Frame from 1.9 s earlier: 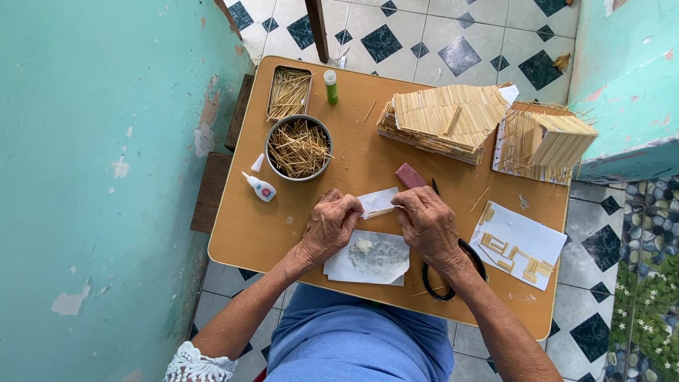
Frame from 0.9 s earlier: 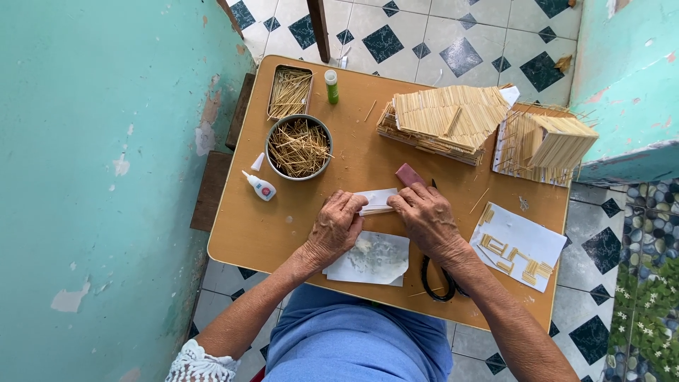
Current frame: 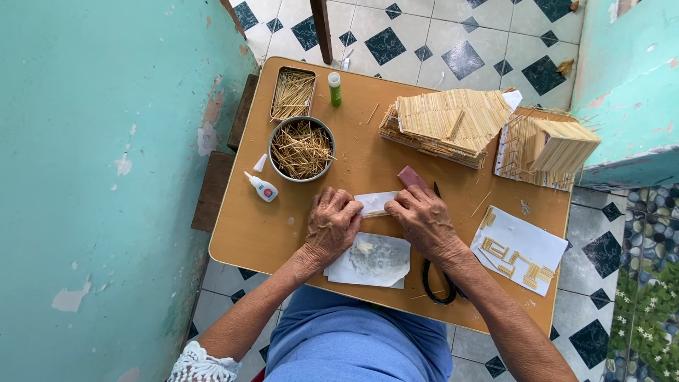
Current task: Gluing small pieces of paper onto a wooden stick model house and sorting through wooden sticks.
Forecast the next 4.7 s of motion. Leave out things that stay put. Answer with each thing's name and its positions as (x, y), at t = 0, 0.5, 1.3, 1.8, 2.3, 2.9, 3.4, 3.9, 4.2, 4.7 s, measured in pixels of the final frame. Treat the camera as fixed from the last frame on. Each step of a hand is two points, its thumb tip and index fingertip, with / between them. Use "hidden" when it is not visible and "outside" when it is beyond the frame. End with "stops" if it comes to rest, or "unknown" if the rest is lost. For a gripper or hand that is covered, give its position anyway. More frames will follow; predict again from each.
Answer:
left hand: (359, 217)/(359, 211) (360, 217)/(365, 213) (361, 215)/(365, 216) (363, 216)/(365, 219) (361, 217)/(366, 219) (361, 219)/(366, 219) (362, 217)/(366, 219) (368, 228)/(375, 221) (371, 226)/(380, 218) (371, 231)/(376, 222)
right hand: (396, 207)/(394, 210) (397, 210)/(395, 212) (396, 211)/(393, 213) (394, 210)/(393, 214) (398, 207)/(391, 209) (395, 212)/(387, 211) (387, 217)/(383, 215) (388, 222)/(380, 218) (388, 223)/(380, 216) (391, 223)/(380, 211)

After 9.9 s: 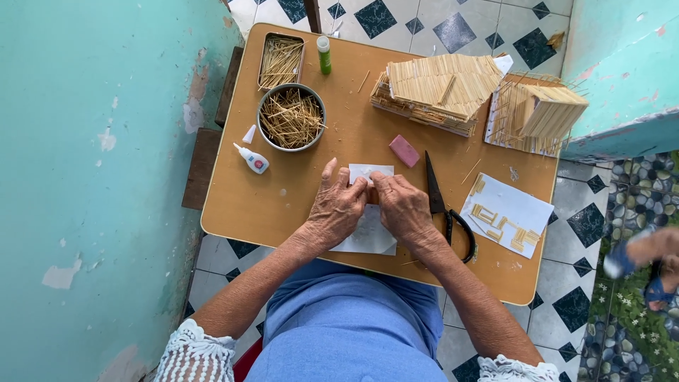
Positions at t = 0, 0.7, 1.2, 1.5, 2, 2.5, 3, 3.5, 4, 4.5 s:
left hand: (358, 195)/(364, 188) (360, 196)/(363, 190) (361, 197)/(364, 191) (360, 197)/(363, 192) (361, 197)/(364, 188) (364, 197)/(368, 189) (349, 191)/(356, 185) (345, 189)/(354, 184) (355, 192)/(363, 189) (356, 193)/(361, 191)
right hand: (384, 191)/(372, 178) (390, 191)/(376, 182) (401, 188)/(392, 173) (393, 192)/(381, 181) (391, 191)/(379, 179) (390, 191)/(381, 180) (395, 193)/(384, 182) (396, 189)/(385, 178) (395, 189)/(384, 179) (404, 183)/(393, 173)

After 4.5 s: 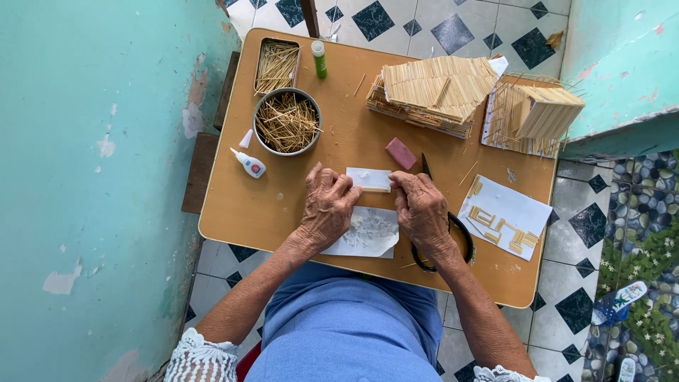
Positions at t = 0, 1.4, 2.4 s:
small white paper piece with sticks along one edge: (368, 179) (355, 182) (355, 182)
left hand: (353, 197)/(357, 195) (328, 189)/(335, 185) (266, 130)/(264, 129)
right hand: (400, 186)/(389, 177) (320, 129)/(321, 123) (312, 118)/(308, 114)

